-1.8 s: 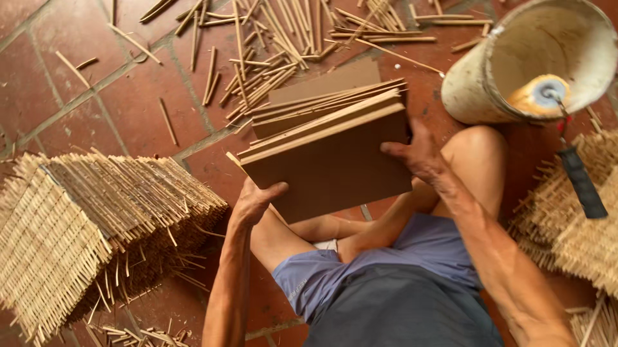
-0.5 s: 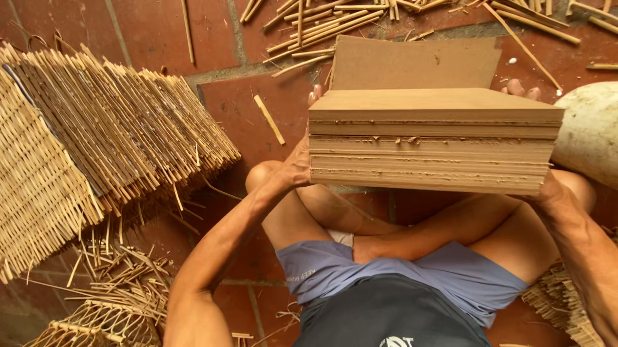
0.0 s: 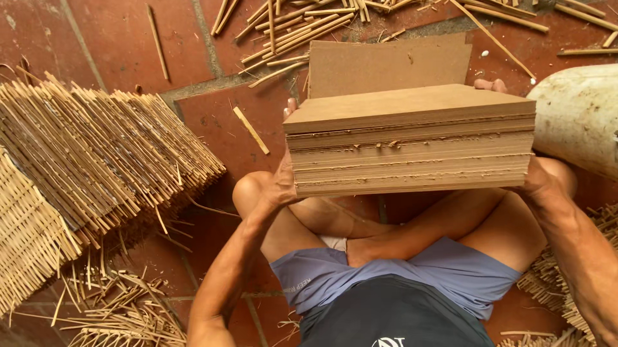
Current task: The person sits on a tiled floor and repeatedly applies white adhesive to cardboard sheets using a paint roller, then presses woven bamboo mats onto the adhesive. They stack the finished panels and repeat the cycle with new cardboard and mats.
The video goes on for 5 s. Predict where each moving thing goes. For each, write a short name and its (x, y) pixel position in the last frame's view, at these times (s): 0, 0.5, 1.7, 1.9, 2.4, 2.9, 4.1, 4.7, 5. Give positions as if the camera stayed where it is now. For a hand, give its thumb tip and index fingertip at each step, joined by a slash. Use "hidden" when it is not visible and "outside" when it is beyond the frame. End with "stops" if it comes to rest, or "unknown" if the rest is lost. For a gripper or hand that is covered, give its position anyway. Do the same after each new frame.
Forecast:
stack of brown cardboard sheets: (409, 140) (418, 143) (383, 110) (381, 109) (382, 121) stops
left hand: (320, 203)/(292, 148) (327, 165)/(299, 111) (318, 108)/(315, 101) (318, 109)/(314, 102) (316, 109)/(275, 84) (302, 92)/(257, 53) (399, 169)/(376, 123) stops
right hand: (478, 122)/(476, 95) (525, 143)/(498, 95) (438, 122)/(439, 107) (438, 120)/(439, 108) outside outside outside outside outside

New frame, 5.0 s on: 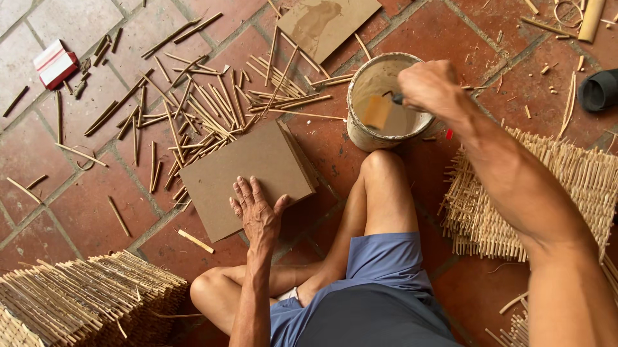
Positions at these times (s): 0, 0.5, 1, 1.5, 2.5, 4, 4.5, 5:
paint roller with black handle: (384, 106) (412, 93) (428, 89) (448, 46) (326, 103) (302, 88) (238, 124) (295, 104)
left hand: (285, 197)/(250, 179) (281, 194)/(248, 177) (217, 216)/(201, 212) (215, 214)/(207, 206) (220, 216)/(216, 211) stops
right hand: (413, 89)/(420, 96) (452, 117)/(454, 111) (462, 116)/(451, 123) (459, 107)/(457, 105) (338, 104)/(331, 91) (311, 86)/(307, 78) (242, 119)/(238, 111) (305, 102)/(299, 91)

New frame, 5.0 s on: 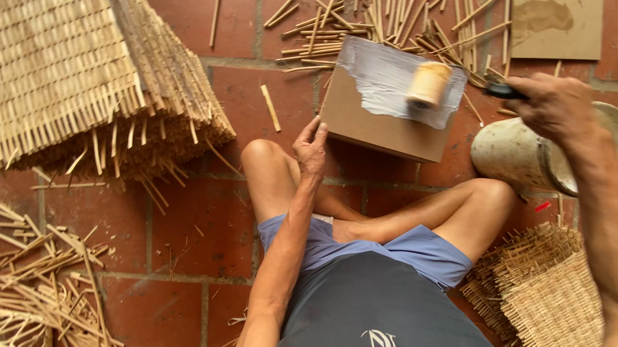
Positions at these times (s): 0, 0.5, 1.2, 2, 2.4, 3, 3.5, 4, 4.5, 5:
paint roller with black handle: (456, 85) (410, 93) (346, 96) (381, 126) (433, 144) (363, 84) (518, 130) (569, 221) stops
woven bamboo mat: (560, 304) (560, 304) (560, 304) (560, 304) (560, 304) (560, 304) (560, 304) (560, 304) (525, 312) (530, 317)
left hand: (325, 124)/(320, 114) (303, 138)/(305, 130) (305, 137)/(309, 128) (306, 141)/(311, 132) (307, 144)/(310, 135) (308, 141)/(311, 132) (311, 145)/(314, 136) (314, 165)/(314, 160) (376, 240)/(375, 231) (489, 302)/(494, 290)
right hand: (501, 101)/(507, 87) (459, 107)/(459, 91) (395, 112)/(396, 96) (426, 144)/(427, 129) (479, 161)/(482, 148) (409, 106)/(410, 90) (565, 160)/(572, 148) (534, 256)/(567, 248) outside outside

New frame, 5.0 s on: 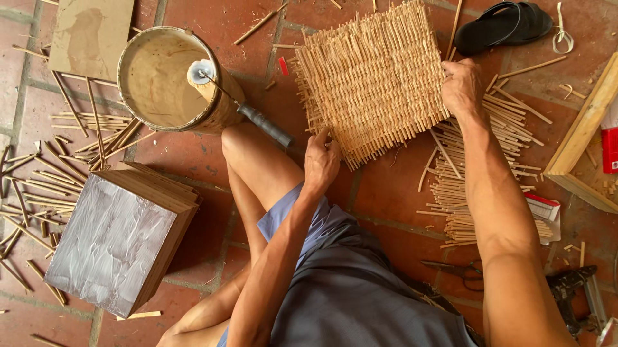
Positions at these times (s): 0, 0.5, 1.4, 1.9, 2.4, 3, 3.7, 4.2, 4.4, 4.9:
woven bamboo mat: (379, 82) (374, 74) (226, 146) (19, 269) (66, 245) (60, 246) (50, 265) (44, 280) (44, 281) (58, 260)
left hand: (332, 140)/(327, 128) (331, 135)/(328, 123) (273, 170)/(270, 154) (40, 302)/(35, 293) (83, 276)/(79, 270) (98, 274)/(89, 270) (110, 265)/(105, 258) (100, 262)/(93, 257) (104, 258)/(101, 254) (102, 266)/(100, 261)
right hand: (453, 68)/(440, 52) (452, 48)/(452, 43) (482, 65)/(485, 35) (103, 154)/(98, 154) (134, 159)/(132, 157) (141, 160)/(139, 156) (140, 160)/(130, 159) (147, 163)/(128, 161) (153, 163)/(130, 162) (160, 159)/(144, 160)

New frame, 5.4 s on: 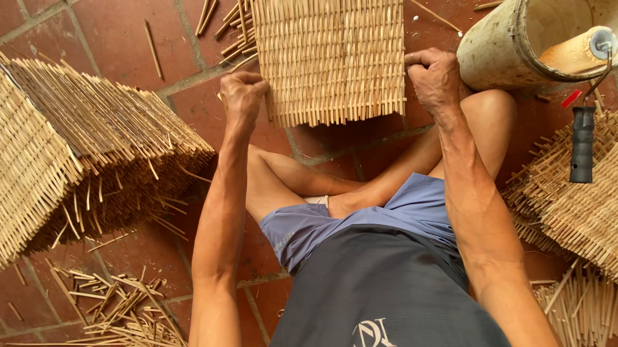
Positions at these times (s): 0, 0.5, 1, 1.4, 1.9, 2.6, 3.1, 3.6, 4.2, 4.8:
woven bamboo mat: (330, 58) (338, 95) (347, 89) (347, 85) (339, 93) (334, 94) (329, 105) (331, 94) (333, 78) (102, 99)
left hand: (264, 85)/(266, 81) (277, 136)/(276, 132) (280, 134)/(276, 128) (280, 131)/(274, 122) (281, 138)/(274, 128) (279, 139)/(271, 129) (275, 143)/(268, 133) (232, 125)/(216, 110) (224, 130)/(205, 110) (69, 206)/(45, 195)
right hand: (416, 65)/(406, 57) (407, 106)/(411, 102) (413, 105)/(416, 98) (413, 104)/(415, 96) (413, 108)/(416, 99) (411, 113)/(412, 99) (406, 111)/(408, 104) (466, 69)/(471, 65) (442, 48)/(445, 36) (221, 31)/(201, 25)

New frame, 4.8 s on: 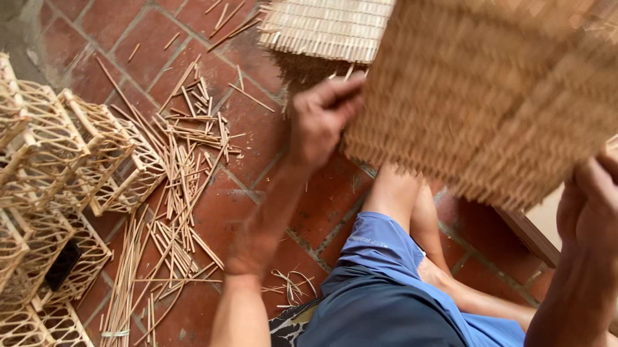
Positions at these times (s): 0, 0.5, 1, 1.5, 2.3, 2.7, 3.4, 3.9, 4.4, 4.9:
woven bamboo mat: (488, 92) (343, 22) (347, 21) (346, 13) (347, 15) stops
left hand: (355, 99)/(357, 79) outside (273, 8)/outside (269, 6)/outside (273, 1)/outside (307, 25)/(286, 20) (475, 178)/(469, 162) (462, 191)/(458, 178) (464, 193)/(460, 178) (468, 190)/(461, 173)
right hand: (588, 145)/(586, 130) (431, 2)/outside (418, 26)/(421, 17) (416, 22)/(419, 14) (417, 21)/(408, 11) (471, 39)/(489, 4) outside outside outside outside

